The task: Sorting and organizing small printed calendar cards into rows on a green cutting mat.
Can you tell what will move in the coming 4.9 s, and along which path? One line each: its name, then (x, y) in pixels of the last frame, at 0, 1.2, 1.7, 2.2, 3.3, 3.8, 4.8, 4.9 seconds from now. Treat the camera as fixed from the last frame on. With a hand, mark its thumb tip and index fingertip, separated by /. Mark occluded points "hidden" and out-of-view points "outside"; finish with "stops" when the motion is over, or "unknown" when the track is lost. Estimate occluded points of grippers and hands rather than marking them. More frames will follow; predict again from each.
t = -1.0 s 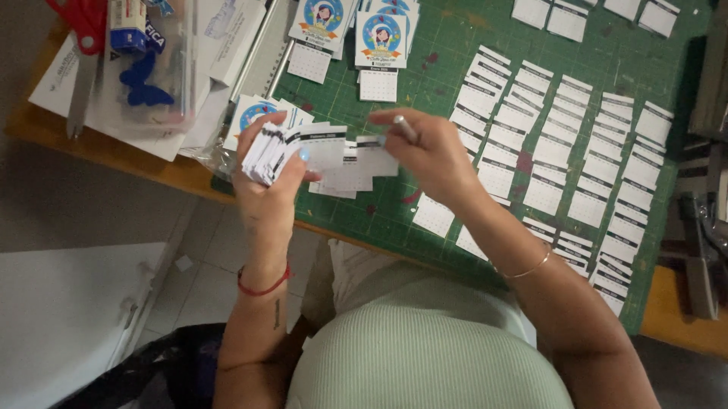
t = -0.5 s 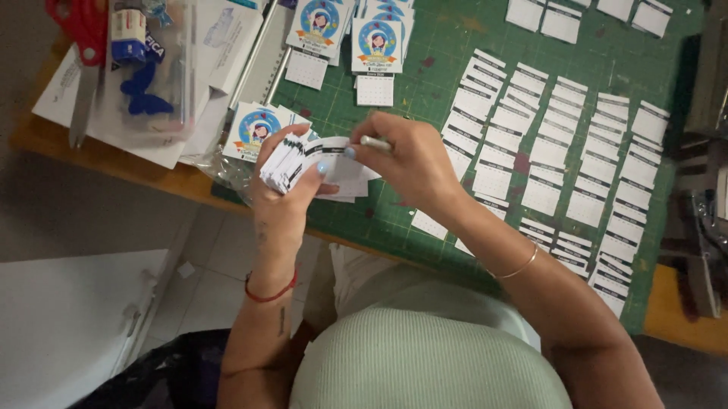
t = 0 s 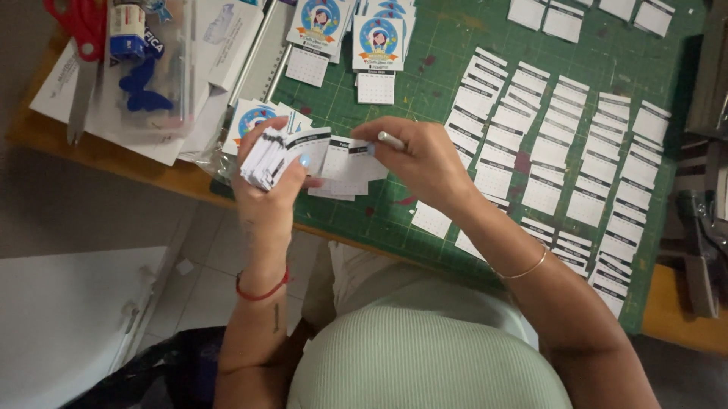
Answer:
stack of small calendar cards: (270, 159) (331, 173) (371, 187) (352, 183) (437, 204) (399, 198) (474, 219) (467, 215)
silver craft knife: (391, 141) (428, 187) (476, 207) (440, 236) (567, 252) (490, 256) (629, 280) (633, 289)
small calendar card: (350, 161) hidden (336, 174) stops
small calendar card: (307, 150) (378, 180) (432, 196) (425, 228) stops
small calendar card: hidden hidden hidden (402, 192) (522, 218) (494, 246) stops
small calendar card: hidden hidden hidden hidden hidden (466, 212) (603, 246) (603, 256)
left hand: (296, 159)/(275, 122) (362, 182)/(357, 150) (405, 202)/(403, 169) (382, 195)/(377, 157) (465, 222)/(471, 193) (429, 215)/(426, 179) (503, 242)/(510, 208) (494, 238)/(496, 203)
right hand: (374, 146)/(355, 134) (402, 180)/(405, 152) (471, 186)/(448, 169) (445, 235)/(448, 232) (547, 213)/(534, 198) (496, 249)/(498, 248) (591, 240)/(588, 239) (601, 253)/(600, 251)

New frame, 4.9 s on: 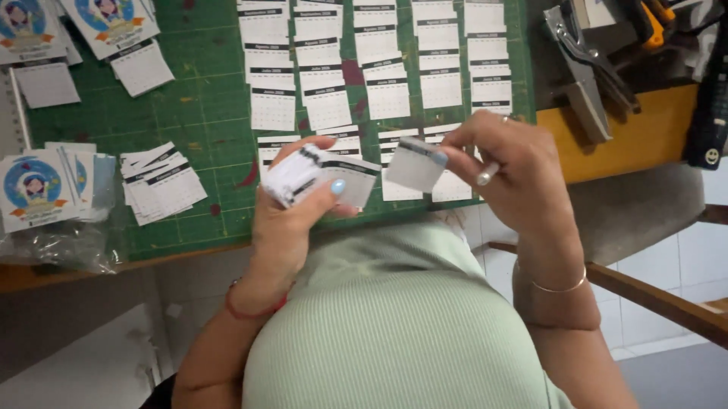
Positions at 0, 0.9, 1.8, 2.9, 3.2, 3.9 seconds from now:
stack of small calendar cards: (296, 175) (301, 181) (304, 186) (340, 266) (340, 246) (335, 207)
silver craft knife: (487, 174) (409, 190) (409, 168) (408, 262) (408, 239) (412, 212)
small calendar card: (415, 165) (384, 201) stops
small calendar card: (355, 183) (348, 185) (356, 179) (439, 184) (439, 184) hidden
left hand: (337, 185)/(325, 145) (343, 187)/(331, 145) (332, 203)/(329, 153) (348, 300)/(370, 202) (348, 278)/(378, 222) (339, 203)/(356, 181)
right hand: (445, 149)/(442, 148) (371, 178)/(370, 152) (375, 165)/(369, 159) (373, 251)/(366, 247) (373, 231)/(360, 205) (374, 207)/(383, 174)

